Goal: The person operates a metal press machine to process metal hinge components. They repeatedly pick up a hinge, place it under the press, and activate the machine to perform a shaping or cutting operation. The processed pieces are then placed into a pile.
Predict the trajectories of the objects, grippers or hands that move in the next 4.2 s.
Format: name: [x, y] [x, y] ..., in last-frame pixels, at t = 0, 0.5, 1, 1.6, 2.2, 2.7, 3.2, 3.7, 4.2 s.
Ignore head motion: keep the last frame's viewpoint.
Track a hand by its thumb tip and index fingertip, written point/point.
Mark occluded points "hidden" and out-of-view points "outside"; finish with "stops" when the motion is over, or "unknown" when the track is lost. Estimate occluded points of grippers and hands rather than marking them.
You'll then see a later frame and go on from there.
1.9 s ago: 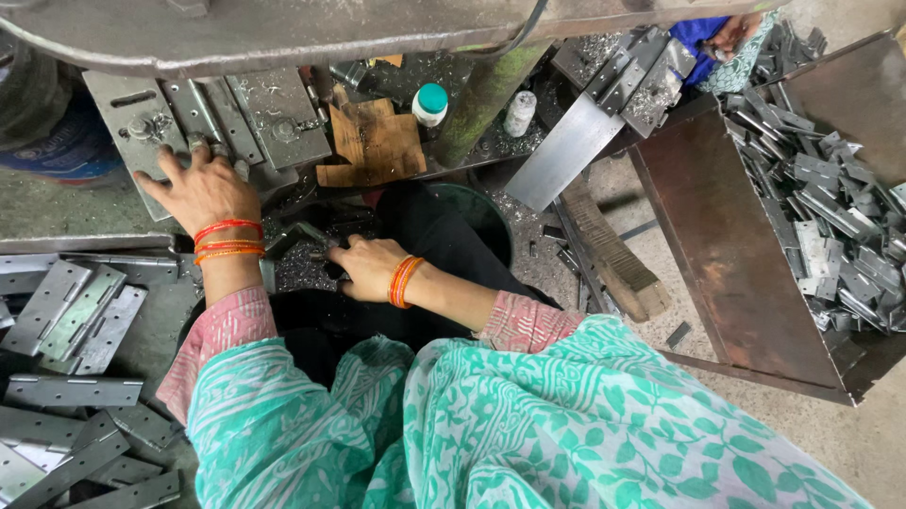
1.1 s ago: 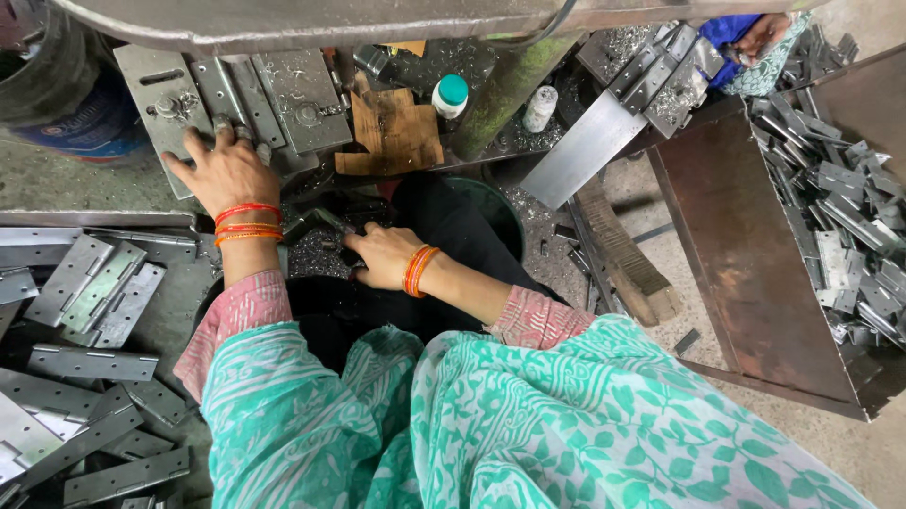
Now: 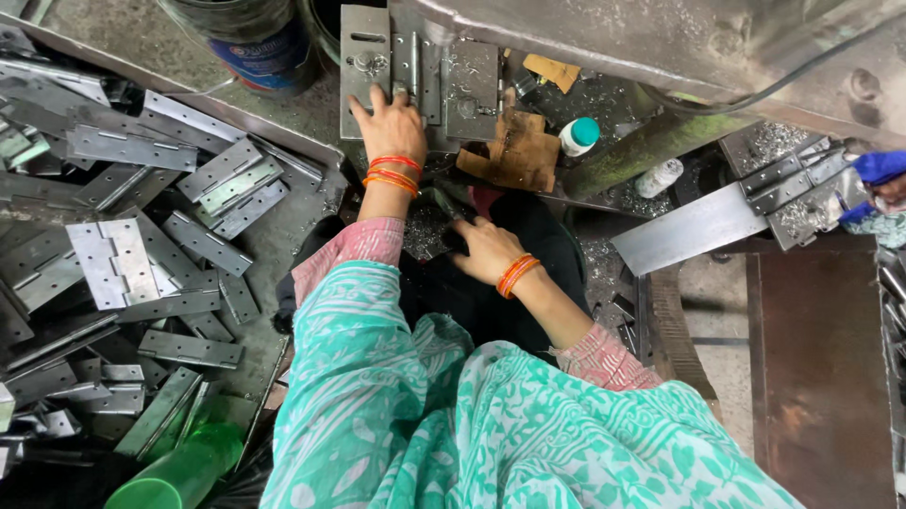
bent metal lever with dark grip: [453, 216] [452, 216] [454, 231] [454, 239] [459, 245] [451, 226] [456, 226] stops
folded steel hinge: [420, 73] [414, 71] [404, 73] [404, 78] [406, 82] [407, 76] [412, 80] [424, 69] [432, 57]
left hand: [410, 116]/[406, 115] [418, 120]/[404, 119] [409, 118]/[396, 106] [398, 118]/[395, 104] [399, 116]/[396, 106] [403, 121]/[397, 100] [412, 115]/[402, 101] [422, 105]/[411, 96] [419, 105]/[415, 97]
right hand: [456, 258]/[454, 222] [457, 260]/[458, 228] [452, 269]/[446, 238] [452, 280]/[448, 248] [454, 281]/[449, 249] [450, 271]/[453, 240] [455, 267]/[456, 235] [461, 263]/[461, 229] [464, 262]/[465, 227]

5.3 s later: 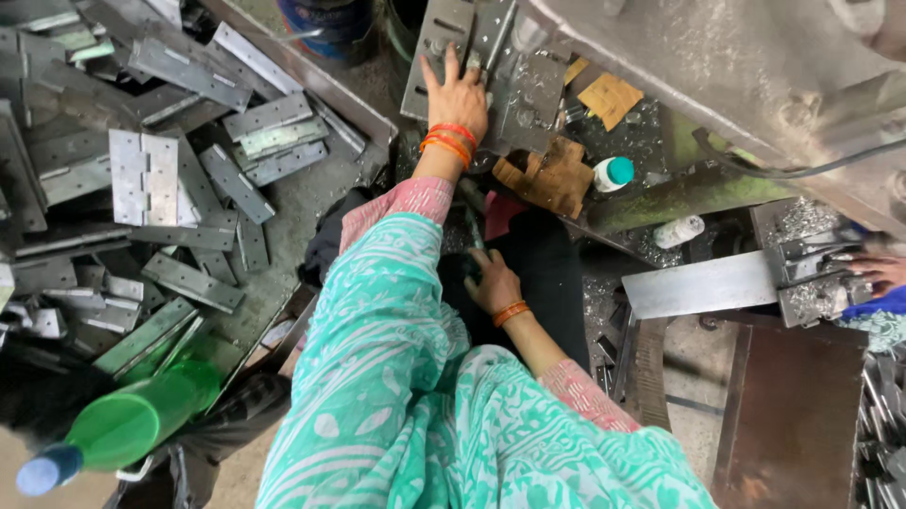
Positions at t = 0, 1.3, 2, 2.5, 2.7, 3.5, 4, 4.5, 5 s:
bent metal lever with dark grip: [477, 246] [466, 220] [466, 215] [472, 213] [472, 217] [474, 220] [471, 241] [470, 216] [468, 244]
folded steel hinge: [495, 45] [485, 26] [485, 26] [485, 26] [485, 26] [485, 26] [485, 26] [485, 26] hidden
folded steel hinge: [252, 242] [220, 219] [233, 225] [470, 99] [473, 100] [477, 82] [477, 76] [463, 77] [472, 78]
left hand: [484, 82]/[476, 68] [261, 244]/[245, 222] [281, 229]/[242, 210] [461, 165]/[471, 129] [463, 154]/[464, 139] [461, 154]/[485, 138] [455, 140]/[486, 122] [453, 124]/[453, 115] [456, 125]/[458, 116]
right hand: [464, 278]/[467, 246] [454, 252]/[458, 229] [463, 252]/[468, 225] [469, 249]/[475, 219] [469, 253]/[476, 222] [469, 257]/[475, 221] [461, 269]/[463, 238] [469, 248]/[475, 218] [456, 276]/[459, 244]

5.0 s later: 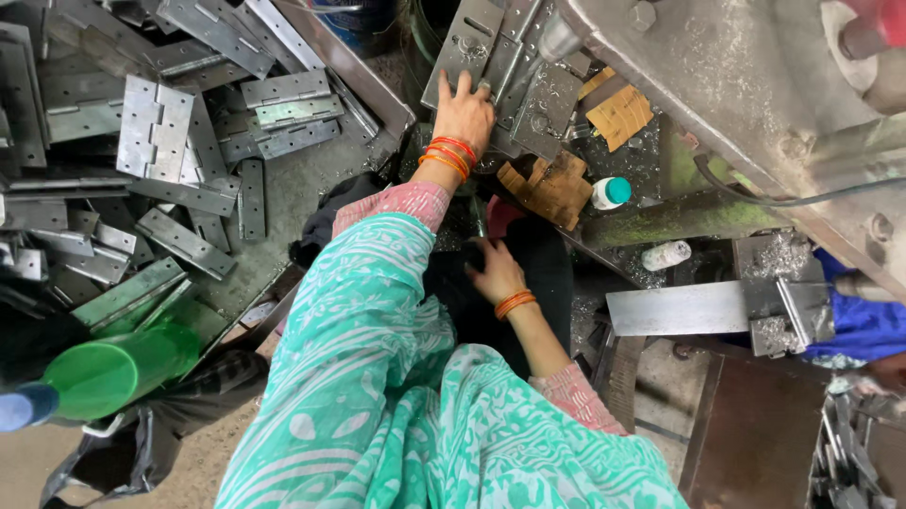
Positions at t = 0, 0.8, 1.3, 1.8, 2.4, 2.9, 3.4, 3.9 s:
bent metal lever with dark grip: [478, 238] [465, 237] [475, 186] [488, 208] stops
folded steel hinge: [507, 73] [490, 71] [493, 54] [491, 60] stops
left hand: [481, 119]/[482, 110] [465, 94]/[468, 83] [479, 87]/[464, 76] [471, 96]/[448, 88] [479, 95]/[474, 80] [475, 96]/[470, 81] [465, 102]/[464, 85] [468, 101]/[466, 85]
right hand: [467, 268]/[472, 237] [469, 273]/[472, 241] [482, 219]/[493, 187] [698, 348]/[674, 315] [561, 323]/[572, 316] [558, 361]/[560, 351] [564, 327]/[575, 320] [556, 362]/[559, 354]

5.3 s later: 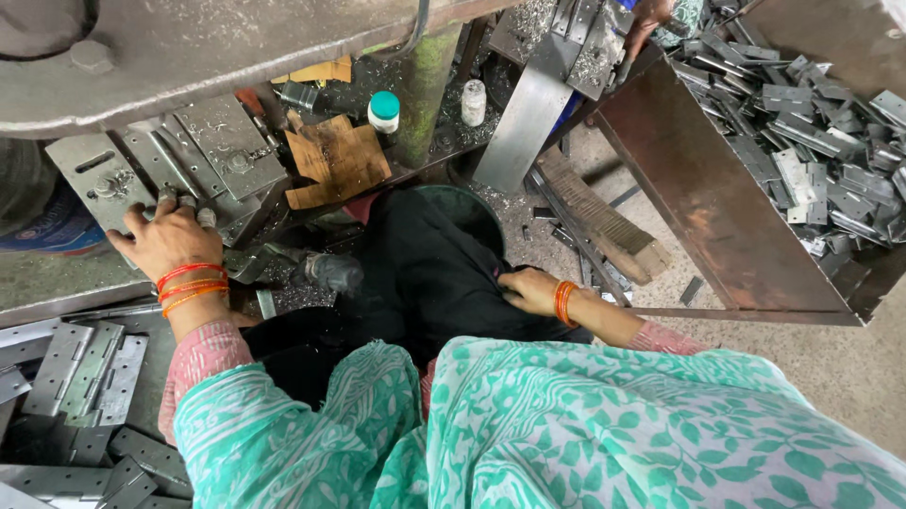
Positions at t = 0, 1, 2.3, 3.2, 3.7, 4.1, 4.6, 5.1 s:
folded steel hinge: [181, 167] [173, 160] [173, 155] [170, 156] [181, 159] [192, 156] [194, 145] [196, 138]
left hand: [203, 219]/[189, 209] [199, 211]/[186, 203] [200, 211]/[180, 200] [205, 211]/[184, 200] [210, 215]/[193, 202] [224, 210]/[206, 201] [232, 199]/[212, 193] [229, 193]/[219, 190]
right hand: [507, 296]/[503, 284] [486, 258]/[486, 240] [651, 271]/[557, 277] [490, 255]/[482, 233] [628, 56]/[594, 51] [480, 246]/[480, 224] [488, 247]/[484, 231] [417, 212]/[406, 196]

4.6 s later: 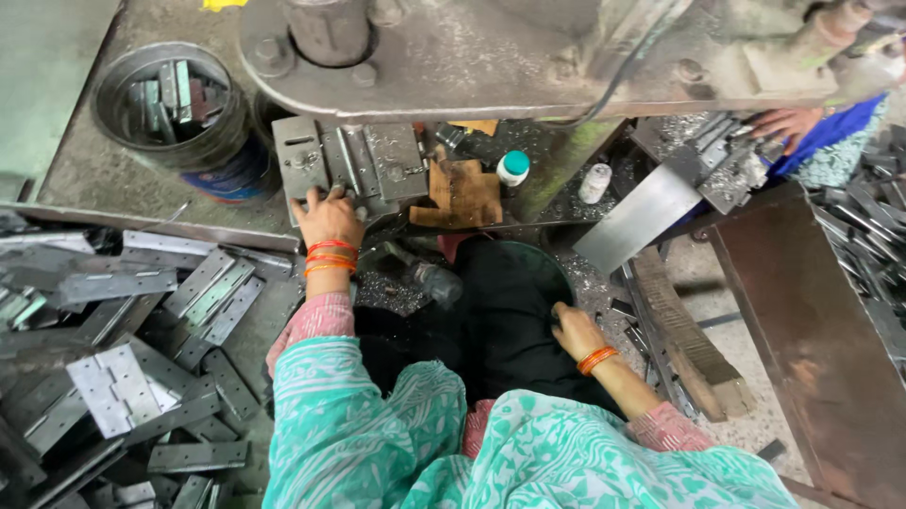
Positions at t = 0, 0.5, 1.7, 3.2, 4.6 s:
bent metal lever with dark grip: [429, 276] [429, 276] [425, 284] [429, 284] [405, 278]
folded steel hinge: [353, 163] [357, 158] [350, 117] [378, 203] [354, 185]
left hand: [361, 211]/[348, 201] [361, 206]/[353, 200] [353, 150]/[351, 146] [345, 203]/[342, 194] [352, 225]/[350, 218]
right hand: [554, 327]/[555, 311] [509, 273]/[505, 256] [432, 323]/[423, 277] [415, 208]/[419, 193] [409, 312]/[408, 270]

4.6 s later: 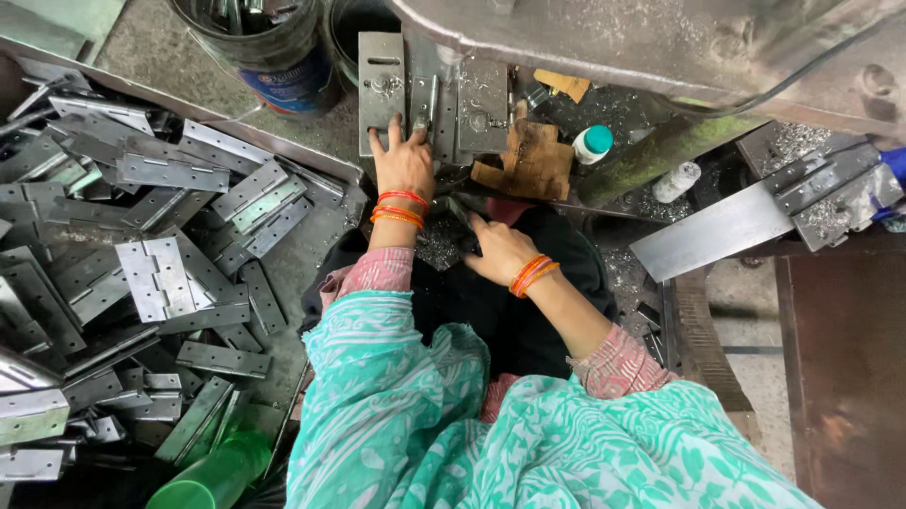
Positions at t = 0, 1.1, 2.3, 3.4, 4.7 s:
bent metal lever with dark grip: [467, 223] [477, 242] [469, 227] [474, 250] [451, 229]
folded steel hinge: [436, 113] [419, 103] [440, 71] [440, 36] [428, 51]
shiny steel butt hinge: [156, 279] [156, 279] [156, 279] [156, 279] [254, 246]
left hand: [425, 156]/[423, 148] [426, 147]/[421, 135] [434, 119]/[431, 118] [443, 114]/[428, 106] [250, 243]/[211, 238]
right hand: [467, 258]/[474, 216] [477, 276]/[488, 227] [476, 262]/[479, 221] [471, 283]/[474, 239] [452, 260]/[455, 222]

